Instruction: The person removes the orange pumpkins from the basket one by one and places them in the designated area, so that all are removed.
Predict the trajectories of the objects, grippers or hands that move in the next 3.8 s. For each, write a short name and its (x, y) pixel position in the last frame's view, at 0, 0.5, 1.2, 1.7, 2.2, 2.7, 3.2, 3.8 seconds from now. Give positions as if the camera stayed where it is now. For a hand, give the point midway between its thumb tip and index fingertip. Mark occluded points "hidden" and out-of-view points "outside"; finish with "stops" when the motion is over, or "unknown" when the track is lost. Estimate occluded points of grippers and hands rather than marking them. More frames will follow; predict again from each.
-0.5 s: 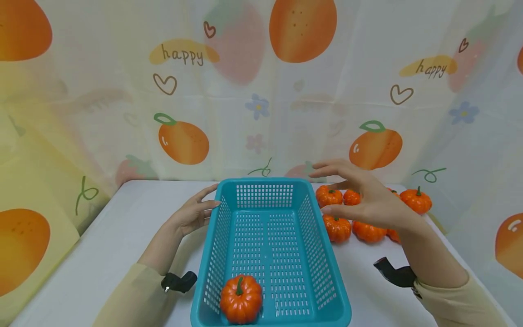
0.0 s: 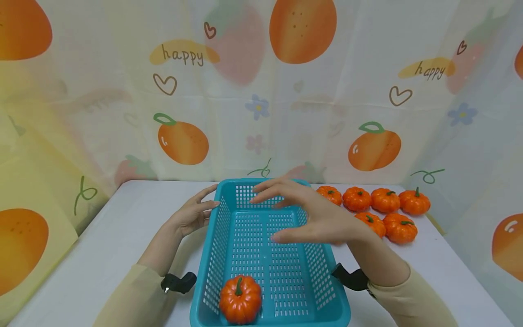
small orange pumpkin: (240, 300) (240, 300) (240, 300) (241, 300) (245, 298) (245, 282) (261, 240) (294, 191)
right hand: (256, 219) (224, 240) (225, 287) (234, 297) (237, 297) (236, 286) (249, 240) (288, 186)

